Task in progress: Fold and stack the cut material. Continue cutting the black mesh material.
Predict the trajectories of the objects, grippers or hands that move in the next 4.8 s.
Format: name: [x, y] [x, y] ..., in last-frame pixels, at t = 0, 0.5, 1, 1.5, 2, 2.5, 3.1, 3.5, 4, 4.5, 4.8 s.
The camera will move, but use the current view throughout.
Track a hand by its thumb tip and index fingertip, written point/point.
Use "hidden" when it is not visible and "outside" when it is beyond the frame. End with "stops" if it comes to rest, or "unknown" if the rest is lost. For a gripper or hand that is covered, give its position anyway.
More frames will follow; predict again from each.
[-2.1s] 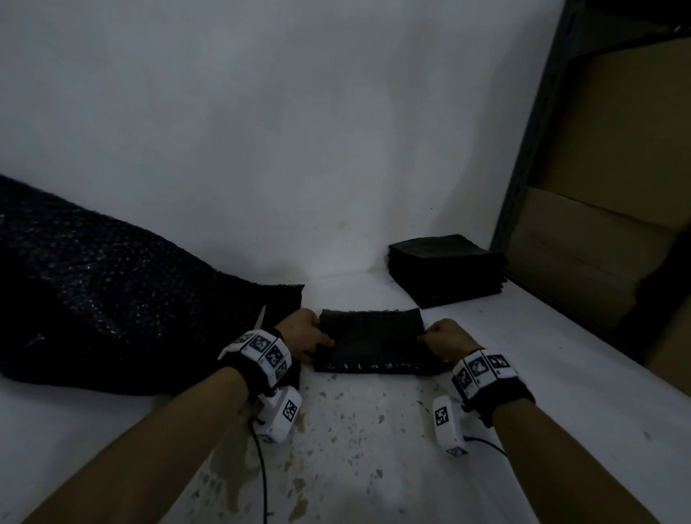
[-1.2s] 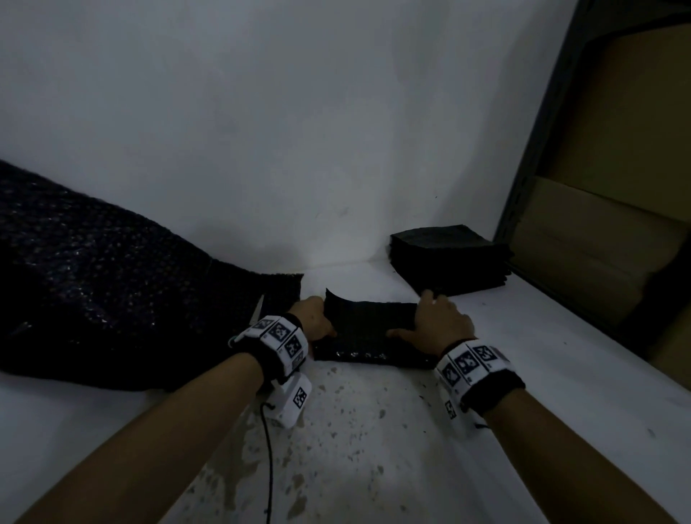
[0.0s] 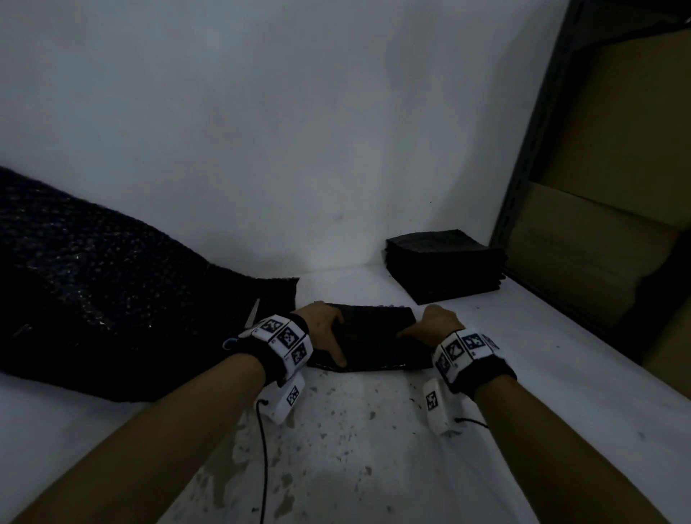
small cut piece of black mesh: [373, 337] [370, 315] [409, 248] [440, 218] [442, 231] [435, 243] [430, 250] [425, 246] [433, 242] stops
large black mesh sheet: [92, 294] [92, 294] [92, 294] [92, 294] [92, 294] [92, 294] [92, 294] [92, 294] [69, 272] [62, 279] [97, 262]
small scissors: [252, 317] [252, 317] [252, 317] [252, 317] [252, 317] [252, 317] [252, 317] [252, 317] [252, 317] [255, 318] [252, 293]
left hand: [346, 361]/[341, 319] [353, 306]/[315, 293] [383, 261]/[380, 261] [425, 218]/[434, 222] [416, 237]/[404, 236] [417, 240]/[404, 224] [438, 274]/[419, 249] [424, 281]/[406, 253] [272, 302]/[249, 302] [257, 339]/[229, 327] [243, 317]/[227, 314]
right hand: [398, 334]/[423, 324] [391, 302]/[390, 297] [440, 239]/[432, 237] [470, 210]/[470, 207] [467, 216]/[489, 218] [432, 250]/[433, 238] [433, 253]/[436, 243] [432, 244]/[434, 239] [323, 289]/[328, 292] [273, 378]/[285, 346] [312, 375]/[313, 336]

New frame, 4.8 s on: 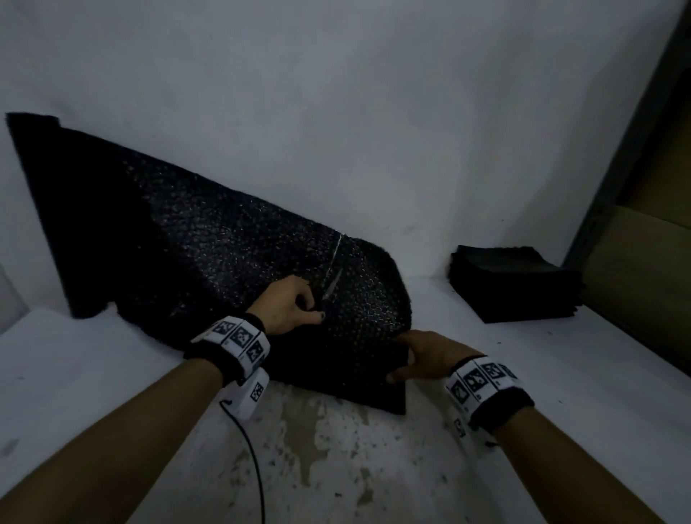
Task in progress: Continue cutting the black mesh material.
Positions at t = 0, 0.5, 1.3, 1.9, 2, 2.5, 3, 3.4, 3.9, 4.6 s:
small scissors: [327, 294] [344, 309] [360, 322] [371, 302] [370, 305] [406, 349] [382, 413] [374, 409] [368, 395] [364, 394]
left hand: [324, 315]/[309, 311] [342, 320]/[332, 324] [356, 331]/[343, 333] [370, 306]/[360, 317] [374, 307]/[362, 321] [351, 379]/[348, 363] [345, 370]/[345, 370] [344, 371]/[344, 372] [344, 362]/[346, 367] [345, 363]/[347, 369]
right hand: [384, 378]/[383, 341] [385, 358]/[400, 325] [382, 375]/[389, 321] [378, 308]/[369, 315] [380, 310]/[368, 314] [399, 352]/[396, 364] [387, 419]/[379, 446] [379, 420]/[364, 441] [369, 398]/[354, 418] [358, 401]/[347, 421]

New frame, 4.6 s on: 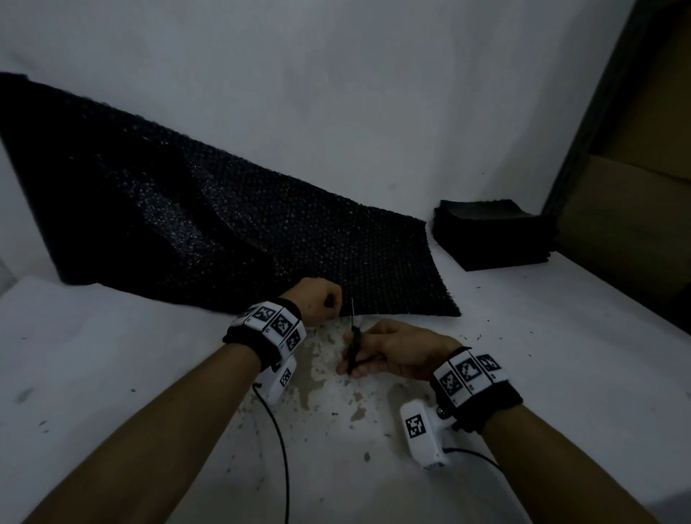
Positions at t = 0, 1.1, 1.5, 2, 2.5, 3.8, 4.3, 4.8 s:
small scissors: [354, 336] [352, 326] [353, 314] [354, 313] [351, 299] [351, 291] [349, 287] [349, 280]
left hand: [335, 308]/[337, 313] [333, 305]/[337, 310] [333, 303]/[337, 305] [332, 302]/[335, 304] [333, 302]/[332, 303] [337, 308]/[335, 281] [335, 307]/[337, 286] [334, 310]/[338, 287]
right hand: [348, 336]/[339, 355] [344, 321]/[341, 342] [342, 310]/[343, 339] [344, 307]/[344, 330] [341, 294]/[338, 318] [340, 283]/[341, 311] [339, 280]/[340, 302] [338, 273]/[340, 295]

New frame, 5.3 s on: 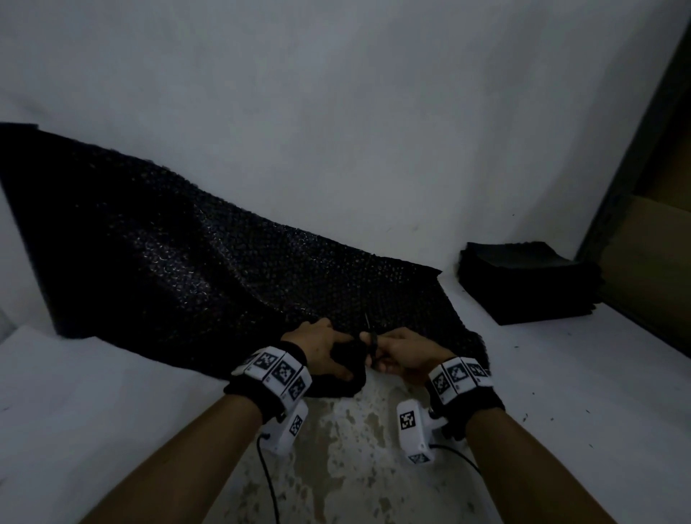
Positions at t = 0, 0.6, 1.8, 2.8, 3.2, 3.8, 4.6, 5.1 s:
large black mesh sheet: [202, 273] [198, 272] [188, 273] [178, 273] [176, 273] [173, 272] stops
small scissors: [370, 339] [369, 329] [364, 319] [366, 325] [367, 323] [361, 312] [369, 316] [360, 308]
left hand: [354, 377]/[355, 342] [355, 341]/[354, 307] [350, 344]/[353, 323] [347, 332]/[347, 298] [350, 336]/[345, 303] [339, 328]/[340, 304] [319, 316]/[329, 301] [322, 317]/[336, 307]
right hand: [360, 333]/[363, 357] [358, 328]/[360, 355] [350, 309]/[356, 335] [359, 329]/[362, 347] [359, 320]/[360, 343] [352, 310]/[356, 332] [365, 301]/[360, 340] [356, 300]/[354, 330]

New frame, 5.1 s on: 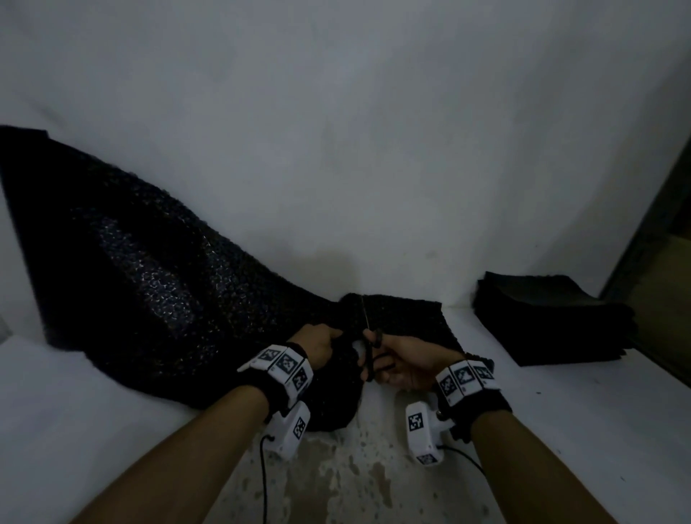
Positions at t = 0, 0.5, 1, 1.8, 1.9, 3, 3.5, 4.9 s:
large black mesh sheet: [173, 290] [177, 288] [176, 288] [172, 289] [172, 289] [174, 292] [174, 292] [158, 313]
small scissors: [370, 339] [368, 331] [370, 335] [363, 327] [362, 327] [365, 316] [372, 301] [321, 392]
small cut piece of black mesh: hidden hidden hidden hidden hidden [403, 303] [403, 303] [421, 361]
left hand: [328, 344]/[343, 334] [331, 341]/[344, 333] [326, 344]/[342, 332] [325, 344]/[343, 334] [324, 345]/[341, 334] [324, 346]/[342, 337] [325, 345]/[342, 334] [331, 403]/[301, 387]
right hand: [366, 331]/[362, 363] [358, 324]/[359, 350] [362, 332]/[364, 353] [354, 319]/[359, 342] [353, 321]/[360, 342] [361, 316]/[364, 334] [378, 306]/[364, 319] [430, 446]/[431, 401]

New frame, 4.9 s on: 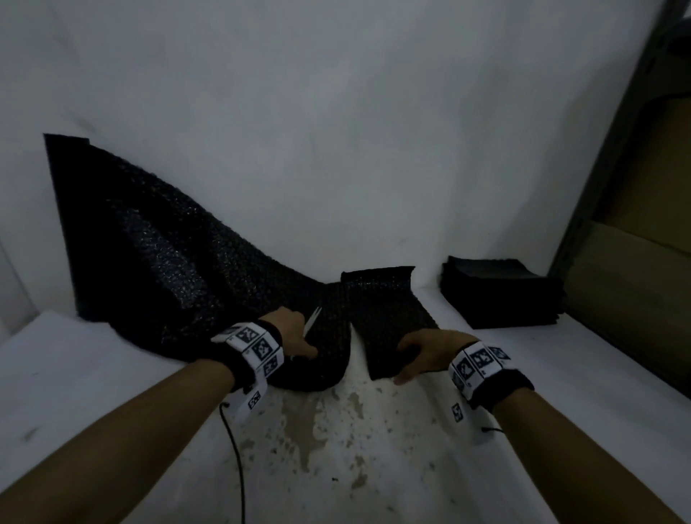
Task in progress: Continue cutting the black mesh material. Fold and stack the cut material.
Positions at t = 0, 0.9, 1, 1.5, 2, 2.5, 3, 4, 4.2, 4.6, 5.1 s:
large black mesh sheet: [184, 276] [203, 289] stops
small scissors: [309, 325] [313, 351] stops
small cut piece of black mesh: [389, 319] [427, 342] [424, 344] [427, 357] [437, 368] [441, 394] [448, 397] [443, 388] [441, 387] [441, 389] [451, 360]
left hand: [318, 349]/[293, 340] [389, 401]/[390, 378] [388, 394]/[388, 385] [387, 411]/[382, 402] [421, 358]/[397, 359] [413, 384]/[395, 383] [411, 395]/[397, 383] [411, 387]/[392, 373] [408, 386]/[388, 361] [423, 414]/[417, 384] [427, 409]/[410, 368]
right hand: [394, 377]/[397, 350] [432, 408]/[429, 376] [437, 417]/[430, 373] [442, 407]/[450, 403] [461, 383]/[466, 392] [479, 403]/[484, 396] [491, 392]/[499, 392] [444, 412]/[456, 368] [446, 415]/[451, 374] [452, 421]/[465, 370] [481, 369]/[485, 362]

